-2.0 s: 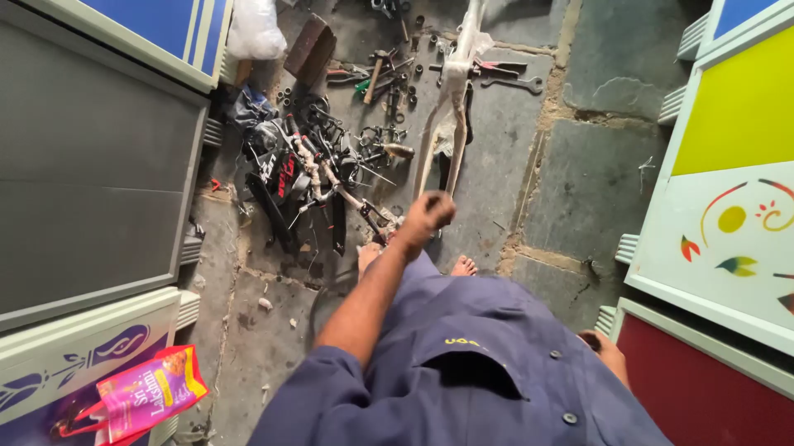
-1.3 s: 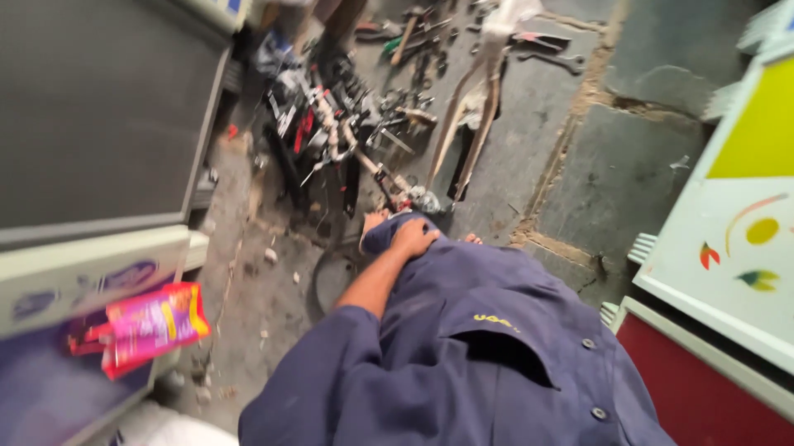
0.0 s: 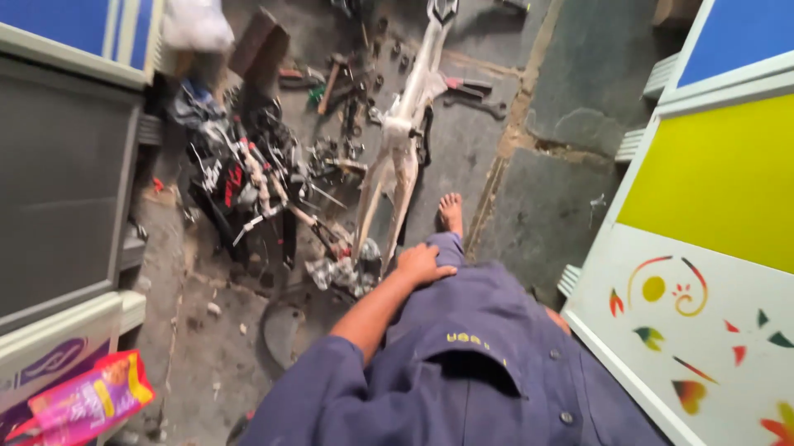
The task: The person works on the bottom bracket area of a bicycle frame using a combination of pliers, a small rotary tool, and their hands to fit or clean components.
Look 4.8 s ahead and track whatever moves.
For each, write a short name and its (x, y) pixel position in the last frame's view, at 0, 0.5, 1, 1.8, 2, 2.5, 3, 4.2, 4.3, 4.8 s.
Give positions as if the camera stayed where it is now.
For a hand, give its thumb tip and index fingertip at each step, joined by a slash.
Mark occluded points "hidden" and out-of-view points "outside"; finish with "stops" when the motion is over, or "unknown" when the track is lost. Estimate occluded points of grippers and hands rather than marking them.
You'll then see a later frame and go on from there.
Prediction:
red-handled pliers: (464, 87) (464, 87) (464, 87) hidden hidden hidden hidden (442, 109) (443, 108) (470, 94)
black bottom bracket bearing cup: hidden (406, 150) (406, 150) (406, 150) (406, 150) (406, 156) (412, 161) (420, 161) stops
plastic-wrapped bicycle frame: (401, 128) (401, 128) (401, 128) (398, 156) (397, 155) (402, 168) (406, 168) (410, 144) (410, 145) (416, 153)
left hand: (455, 272)/(435, 256) (493, 258)/(493, 251) (413, 185)/(368, 184) (411, 180)/(369, 185) (410, 181)/(369, 185) (415, 186)/(373, 191) (414, 184)/(372, 191) (416, 189)/(378, 197) stops
right hand: (527, 325)/(526, 313) (602, 227)/(596, 225) (454, 123)/(438, 111) (420, 120)/(414, 116) (411, 135)/(407, 151) (405, 145)/(407, 157) (409, 149)/(410, 163) (457, 116)/(455, 106) (453, 113)/(451, 107) (477, 93)/(474, 100)

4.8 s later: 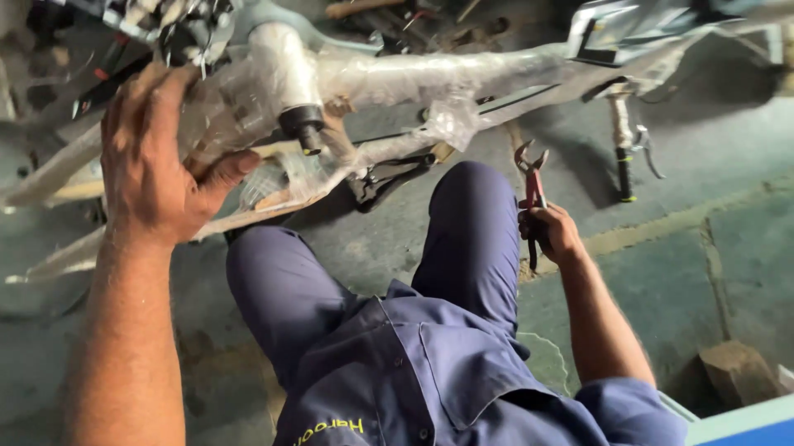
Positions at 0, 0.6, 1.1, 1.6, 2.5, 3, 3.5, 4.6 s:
red-handled pliers: (533, 196) (428, 218) (411, 174) (481, 164) (394, 48) (408, 43) (420, 12) (408, 26)
plastic-wrapped bicycle frame: (285, 77) (240, 346) stops
left hand: (261, 166)/(185, 80) (339, 236)/(305, 208) (381, 188)/(380, 168) (421, 217)/(444, 213) (350, 113)/(343, 76) (360, 2)/outside (400, 95)/(383, 71) (398, 106)/(379, 71)
right hand: (534, 208)/(522, 209) (430, 243)/(424, 247) (430, 203)/(436, 181) (653, 148)/(576, 148) outside outside outside outside

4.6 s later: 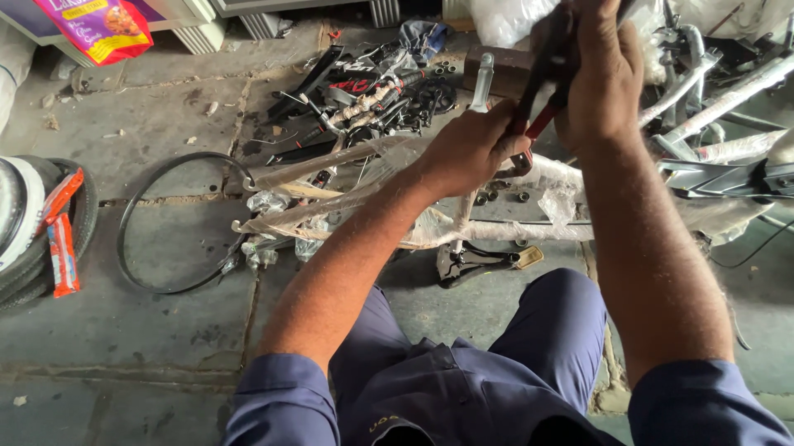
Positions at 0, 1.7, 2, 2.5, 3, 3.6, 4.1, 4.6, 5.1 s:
red-handled pliers: (541, 111) (485, 111) (430, 141) (410, 165) (419, 161) (413, 218) (452, 282) (456, 302) (484, 306)
black bottom bracket bearing cup: hidden (494, 170) (481, 163) (475, 163) (476, 156) (481, 154) (481, 154) (470, 152) (481, 155)
right hand: (610, 6)/(566, 50) (490, 131)/(498, 104) (519, 165)/(508, 165) (508, 156)/(472, 158) (509, 153)/(471, 156) (498, 210)/(472, 195) (444, 289)/(452, 268) (444, 277)/(452, 255) (473, 209)/(467, 192)

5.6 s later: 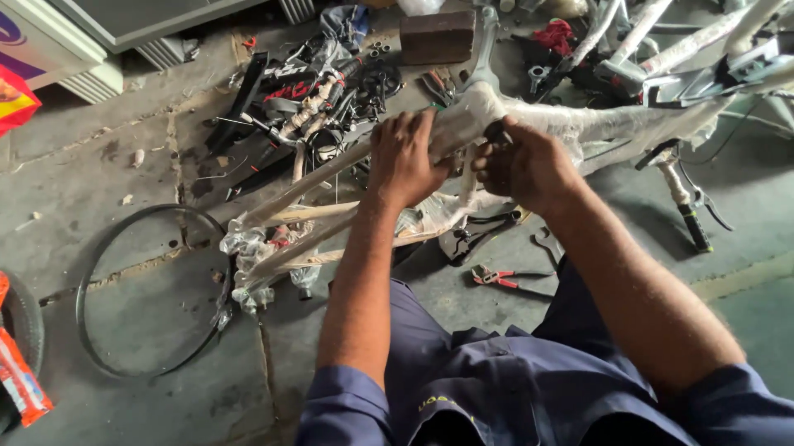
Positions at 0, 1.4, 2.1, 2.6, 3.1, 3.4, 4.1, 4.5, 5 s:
black bottom bracket bearing cup: (496, 131) (521, 157) (530, 175) (612, 211) (546, 219) (498, 246) (338, 315) (354, 336) (337, 373)
plastic-wrapped bicycle frame: (481, 109) (486, 109) (496, 102) (435, 162) (383, 215) stops
left hand: (453, 162)/(431, 108) (462, 159)/(437, 107) (465, 150)/(441, 93) unknown
right hand: (512, 120)/(492, 138) (494, 157)/(518, 148) (522, 192)/(538, 168) (599, 224)/(618, 207) (543, 241)/(546, 215) (496, 271)/(492, 239) (425, 307)/(412, 292) (421, 286)/(414, 283) (393, 307)/(379, 305)

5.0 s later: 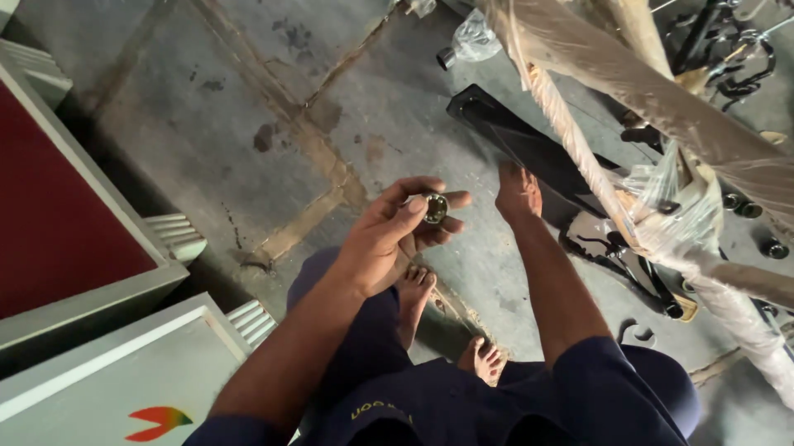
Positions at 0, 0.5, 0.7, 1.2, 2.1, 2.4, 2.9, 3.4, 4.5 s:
black bottom bracket bearing cup: (433, 207) (459, 215) (472, 212) (505, 230) (571, 290) (664, 351) (615, 380) hidden hidden
plastic-wrapped bicycle frame: (732, 167) (732, 167) (732, 167) (732, 167) (732, 167) (732, 167) outside outside outside
left hand: (417, 198)/(438, 184) (447, 205)/(472, 197) (457, 212)/(480, 194) (503, 237)/(519, 214) (530, 240)/(533, 194) outside outside outside (449, 90)/(447, 76)
right hand: (511, 186)/(508, 168) (522, 237)/(520, 231) (509, 237)/(514, 232) (525, 242)/(545, 231) (555, 296)/(609, 284) (639, 347)/(680, 356) (615, 366)/(637, 377) (703, 379)/(754, 402) outside

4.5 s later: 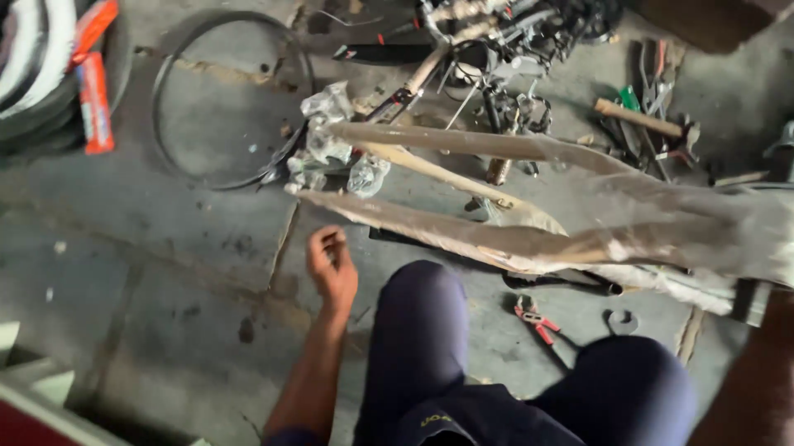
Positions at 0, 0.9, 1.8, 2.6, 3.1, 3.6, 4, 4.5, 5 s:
oil bottle with nozzle: (500, 167) (484, 153) (346, 319) (772, 432) outside outside outside outside outside
plastic-wrapped bicycle frame: (751, 233) (721, 296) (738, 203) (721, 182) (716, 173) (711, 149) (705, 149) (706, 140) (704, 137)
left hand: (350, 236)/(343, 228) (487, 198)/(494, 176) (365, 285)/(356, 262) (714, 305)/(792, 177) (716, 286)/(744, 166) (704, 265)/(721, 138) (704, 269)/(716, 130) (700, 257)/(717, 121) (696, 250)/(716, 115)
right hand: (769, 255)/(755, 242) (779, 270)/outside outside (724, 430)/(763, 388) (736, 437)/outside outside outside (791, 397)/outside (769, 395)/outside

